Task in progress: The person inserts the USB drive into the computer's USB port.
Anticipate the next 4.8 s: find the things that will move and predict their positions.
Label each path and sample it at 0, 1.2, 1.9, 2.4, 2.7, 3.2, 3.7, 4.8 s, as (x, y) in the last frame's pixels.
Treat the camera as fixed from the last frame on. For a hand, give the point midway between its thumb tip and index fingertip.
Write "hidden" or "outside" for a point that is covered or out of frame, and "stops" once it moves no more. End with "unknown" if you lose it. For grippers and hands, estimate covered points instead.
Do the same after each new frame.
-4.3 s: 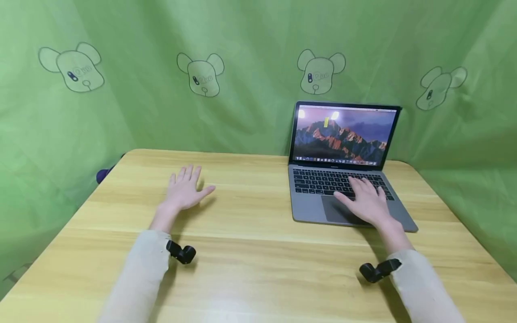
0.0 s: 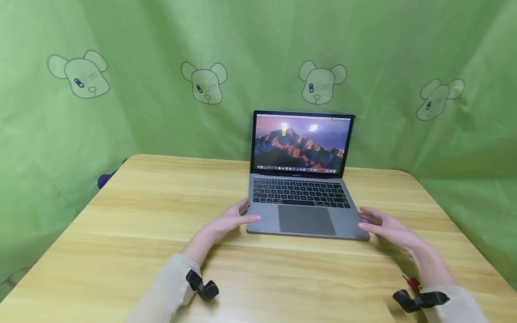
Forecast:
red and silver USB drive: (414, 284) (414, 284) (414, 284) (414, 284) (414, 284) (414, 284) (489, 285) (477, 271)
right hand: (372, 214) (374, 215) (373, 216) (380, 215) (410, 214) (468, 239) (490, 272) (484, 272)

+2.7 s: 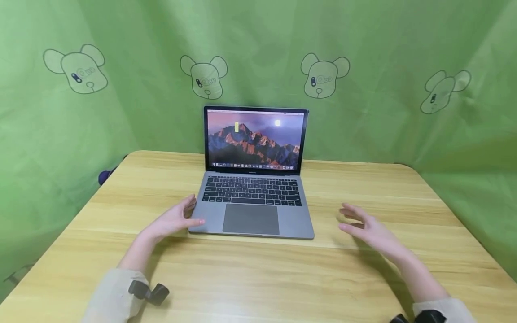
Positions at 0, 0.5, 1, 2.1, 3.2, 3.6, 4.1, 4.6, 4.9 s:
red and silver USB drive: (423, 287) (423, 287) (422, 282) (412, 268) (355, 219) (342, 211) (336, 201) (331, 195) (326, 193)
left hand: (212, 206) (214, 210) (214, 210) (219, 215) unknown
right hand: (353, 212) (407, 237) (427, 269) (420, 269) (365, 222) (352, 212) (347, 203) (343, 195) (339, 193)

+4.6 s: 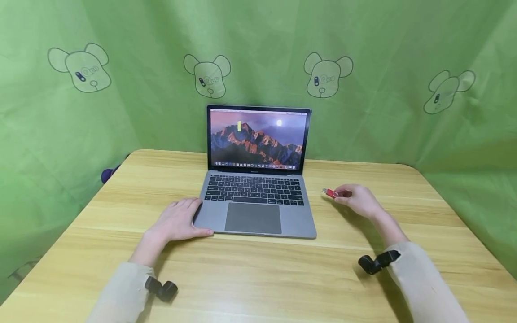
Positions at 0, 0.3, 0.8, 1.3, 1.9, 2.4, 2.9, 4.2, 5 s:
red and silver USB drive: (334, 195) (328, 193) (324, 192) (323, 193) (319, 192) (316, 191) (317, 192) (315, 189) (313, 188)
right hand: (345, 195) (341, 193) (337, 193) (336, 193) (331, 191) (329, 192) (329, 192) (328, 188) (326, 187)

